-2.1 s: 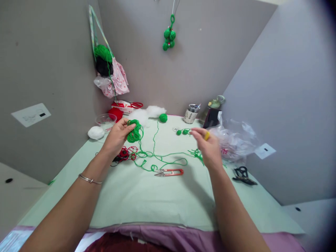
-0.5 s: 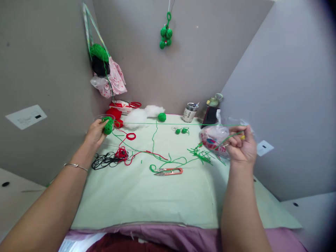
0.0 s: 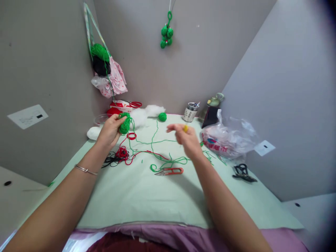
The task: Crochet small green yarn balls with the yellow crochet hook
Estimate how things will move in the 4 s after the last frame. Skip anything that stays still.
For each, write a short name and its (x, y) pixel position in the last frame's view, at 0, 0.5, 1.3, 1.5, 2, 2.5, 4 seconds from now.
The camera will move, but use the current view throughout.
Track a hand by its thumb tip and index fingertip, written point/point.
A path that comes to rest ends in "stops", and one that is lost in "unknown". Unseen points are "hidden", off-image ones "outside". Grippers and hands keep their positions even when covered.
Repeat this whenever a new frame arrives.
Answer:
yellow crochet hook: (186, 129) (190, 134) (181, 145) (178, 148) (188, 140) (181, 144) (179, 144)
loose green yarn bundle: (124, 123) (127, 128) (148, 134) stops
left hand: (129, 117)/(123, 119) (127, 119)/(126, 119) (159, 134)/(156, 144) (156, 122)/(155, 135) (168, 151)/(168, 151) (160, 145)/(163, 146) (167, 150)/(165, 151)
right hand: (174, 124)/(171, 128) (179, 130)/(172, 136) (169, 144)/(165, 151) (163, 147)/(162, 157) (175, 137)/(175, 144) (167, 146)/(167, 146) (166, 144)/(167, 146)

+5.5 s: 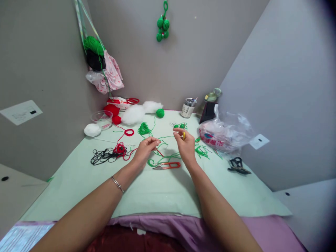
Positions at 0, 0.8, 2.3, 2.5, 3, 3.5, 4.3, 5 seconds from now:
yellow crochet hook: (184, 135) (178, 137) (170, 141) (169, 142) (177, 139) (178, 136) (173, 142) (181, 134)
right hand: (172, 133)/(171, 133) (165, 138)/(167, 137) (162, 142)/(160, 143) (163, 143)/(160, 143) (178, 127)/(169, 139) (171, 132)/(168, 138) (164, 140)/(162, 137) (174, 133)/(170, 134)

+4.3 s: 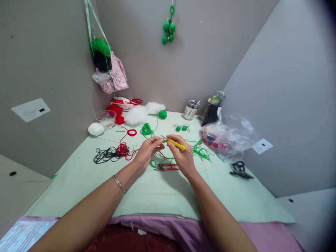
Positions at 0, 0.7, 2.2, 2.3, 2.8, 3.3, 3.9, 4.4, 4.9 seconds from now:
yellow crochet hook: (177, 144) (186, 136) (182, 138) (182, 138) (179, 143) (176, 149) (185, 137) (182, 139) (186, 137)
green yarn strand with crochet stitches: (164, 141) (163, 140) (163, 141) (163, 141) (167, 142) (164, 142) (168, 144) (169, 143) (174, 144)
left hand: (165, 139)/(163, 143) (164, 138)/(162, 141) (163, 139)/(161, 141) (163, 139)/(161, 141) (166, 140)/(163, 144) (166, 141)/(163, 145) (168, 142)/(165, 146) (170, 142)/(166, 147) (173, 149)/(166, 154)
right hand: (168, 142)/(166, 139) (179, 135)/(175, 136) (183, 133)/(177, 137) (183, 134)/(177, 138) (173, 140)/(166, 141) (167, 143)/(164, 143) (180, 133)/(174, 139) (173, 138)/(170, 139) (178, 137)/(174, 137)

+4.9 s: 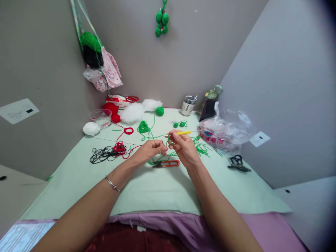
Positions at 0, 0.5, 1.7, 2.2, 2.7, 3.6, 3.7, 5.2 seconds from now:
yellow crochet hook: (182, 133) (185, 140) (196, 167) (193, 169) (203, 171) (196, 177) (194, 178) (177, 205)
green yarn strand with crochet stitches: (170, 141) (168, 146) (168, 160) (168, 163) (166, 166) stops
left hand: (169, 146)/(163, 151) (149, 130)/(153, 138) (169, 160)/(171, 156) (171, 165)/(164, 141) (170, 167)/(171, 149) (172, 168)/(169, 150) (173, 168)/(168, 149) (172, 169)/(170, 154)
right hand: (173, 133)/(170, 133) (174, 140)/(171, 140) (176, 161)/(173, 160) (173, 164)/(169, 162) (184, 166)/(178, 166) (174, 169)/(170, 166) (173, 170)/(168, 166) (170, 179)/(163, 173)

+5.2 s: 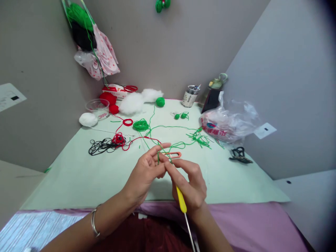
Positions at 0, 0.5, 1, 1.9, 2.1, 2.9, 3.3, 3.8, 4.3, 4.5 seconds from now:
yellow crochet hook: (181, 198) (205, 168) (225, 165) (211, 170) (211, 173) (209, 172) (206, 184) (187, 192) (204, 167) (204, 168)
green yarn strand with crochet stitches: (169, 160) (173, 162) (162, 152) (169, 158) (169, 158) (169, 160) (169, 160) (166, 161) (170, 162) (171, 162)
left hand: (175, 161)/(172, 146) (178, 163)/(177, 151) (168, 156)/(168, 145) (173, 159)/(171, 157) (173, 160)/(171, 158) (172, 160)/(169, 158) (173, 161)/(168, 159) (176, 164)/(176, 151) (176, 164)/(176, 150) (173, 160)/(176, 150)
right hand: (173, 171)/(166, 166) (182, 161)/(175, 160) (197, 159)/(189, 158) (188, 161)/(181, 161) (188, 164)/(181, 163) (187, 163)/(180, 163) (183, 170)/(176, 167) (175, 167)/(169, 161) (183, 160)/(176, 161) (184, 161)/(177, 162)

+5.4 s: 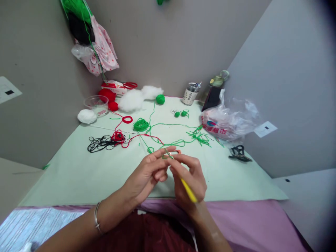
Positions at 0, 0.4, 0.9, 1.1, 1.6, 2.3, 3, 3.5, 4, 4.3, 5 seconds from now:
yellow crochet hook: (188, 190) (206, 168) (205, 172) (183, 192) (205, 160) (186, 194) (202, 165) (193, 192) (186, 190) (205, 166) (210, 177)
green yarn strand with crochet stitches: (169, 157) (172, 158) (173, 160) (168, 158) (172, 160) (171, 159) (174, 163) (170, 161) (170, 157) (176, 162) (171, 159)
right hand: (175, 167)/(169, 161) (183, 158)/(176, 158) (180, 162)/(173, 160) (175, 165)/(169, 160) (186, 156)/(179, 157) (178, 167)/(168, 163) (185, 159)/(178, 159) (175, 171)/(168, 165) (177, 163)/(170, 159) (185, 158)/(178, 158) (186, 163)/(177, 161)

